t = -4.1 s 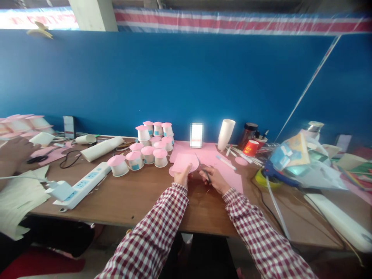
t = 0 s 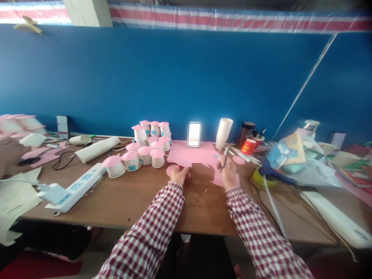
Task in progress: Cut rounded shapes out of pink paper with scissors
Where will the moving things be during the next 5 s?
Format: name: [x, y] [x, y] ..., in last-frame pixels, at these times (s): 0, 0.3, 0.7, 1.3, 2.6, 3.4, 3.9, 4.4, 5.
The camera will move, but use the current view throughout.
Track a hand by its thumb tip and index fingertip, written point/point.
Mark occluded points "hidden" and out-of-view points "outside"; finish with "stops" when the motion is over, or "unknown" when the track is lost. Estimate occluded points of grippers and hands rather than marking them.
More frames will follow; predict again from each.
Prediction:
scissors: [224, 158] [239, 158] [232, 159] [227, 161] hidden [219, 162] stops
curved pink paper offcut: [217, 177] [217, 177] [217, 177] [219, 183] [205, 187] [206, 192] [210, 188] stops
right hand: [221, 155]/[218, 159] [236, 153]/[232, 157] [230, 154]/[228, 162] [227, 155]/[225, 161] unknown

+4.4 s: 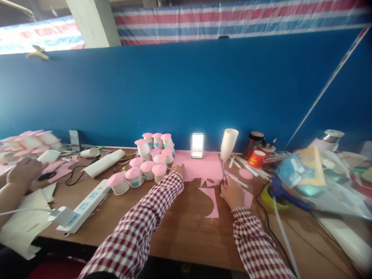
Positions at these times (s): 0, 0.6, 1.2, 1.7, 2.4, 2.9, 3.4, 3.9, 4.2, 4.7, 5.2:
scissors: [224, 177] [224, 177] [227, 174] [223, 180] [219, 189] stops
pink paper piece with rounded edge: [187, 170] [189, 173] [199, 173] [201, 187] [200, 193] stops
left hand: [181, 174]/[183, 167] [182, 169]/[187, 168] [192, 173]/[191, 171] [195, 182]/[194, 180] [193, 192]/[194, 185] stops
right hand: [223, 182]/[223, 181] [223, 182]/[223, 177] [222, 173]/[222, 171] [220, 176]/[217, 178] [214, 184]/[213, 180] [210, 191]/[208, 187] [210, 191]/[208, 186] [210, 191]/[208, 189] stops

